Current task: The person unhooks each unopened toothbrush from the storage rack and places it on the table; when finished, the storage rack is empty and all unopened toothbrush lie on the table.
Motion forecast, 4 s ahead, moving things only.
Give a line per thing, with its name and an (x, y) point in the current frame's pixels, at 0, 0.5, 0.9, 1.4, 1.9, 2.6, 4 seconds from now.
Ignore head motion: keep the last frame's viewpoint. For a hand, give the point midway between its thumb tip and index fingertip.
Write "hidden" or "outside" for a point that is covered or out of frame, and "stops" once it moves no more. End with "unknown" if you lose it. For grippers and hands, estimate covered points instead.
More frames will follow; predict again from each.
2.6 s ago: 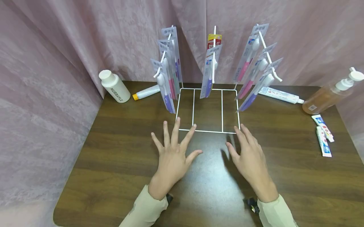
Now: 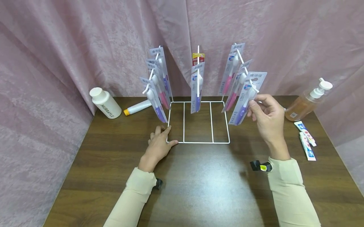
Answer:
packaged purple toothbrush: (247, 100) (254, 100) (247, 114) (240, 127) (239, 131) stops
right hand: (247, 101) (256, 101) (248, 107) (240, 120) (238, 125) (241, 118) (235, 92)

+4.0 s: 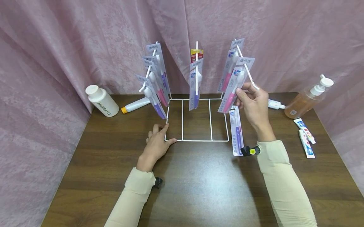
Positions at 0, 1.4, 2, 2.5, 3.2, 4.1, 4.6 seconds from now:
packaged pink toothbrush: (235, 86) (250, 116) (249, 130) (248, 131) stops
right hand: (234, 90) (251, 111) (248, 122) (248, 126) (247, 128) (242, 87) (232, 68)

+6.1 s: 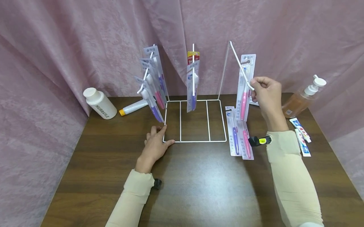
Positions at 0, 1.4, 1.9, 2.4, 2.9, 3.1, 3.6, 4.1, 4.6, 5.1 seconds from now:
packaged pink toothbrush: (246, 88) (255, 133) stops
packaged purple toothbrush: (193, 87) (193, 87) (193, 87) (193, 87) (193, 87) (193, 87) (192, 86) (197, 86) (205, 90) (225, 106)
right hand: (249, 82) (255, 123) (255, 123) (252, 116) (207, 93) (199, 88) (192, 89) (198, 88) (205, 93) (226, 103)

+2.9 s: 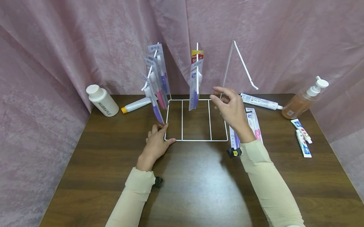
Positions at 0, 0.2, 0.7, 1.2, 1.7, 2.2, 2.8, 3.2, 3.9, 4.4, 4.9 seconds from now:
packaged purple toothbrush: (195, 86) (195, 86) (195, 85) (200, 85) (208, 89) (228, 105) (266, 127) (266, 132) stops
right hand: (210, 93) (202, 87) (195, 88) (201, 88) (208, 92) (228, 102) (265, 117) (266, 124) (265, 127) stops

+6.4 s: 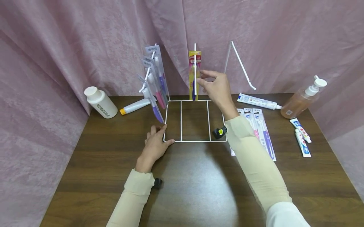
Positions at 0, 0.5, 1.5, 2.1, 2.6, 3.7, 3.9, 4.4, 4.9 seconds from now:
blue toothbrush in yellow package: (195, 76) (195, 75) (226, 104) (277, 127) (276, 136) (275, 135) (275, 135) (274, 138) (274, 138)
right hand: (197, 76) (195, 76) (224, 98) (275, 117) (275, 126) (273, 130) (273, 130) (275, 126) (219, 131)

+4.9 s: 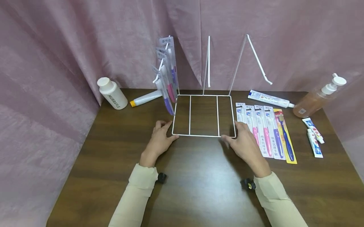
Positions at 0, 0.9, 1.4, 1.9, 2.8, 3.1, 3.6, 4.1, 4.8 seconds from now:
packaged purple toothbrush: (164, 93) (164, 93) (165, 94) (172, 96) (158, 119) (158, 123) (160, 126) stops
left hand: (173, 128) (161, 98) (164, 105) (164, 106) (154, 125) (155, 125) (157, 127) (157, 128) (156, 124)

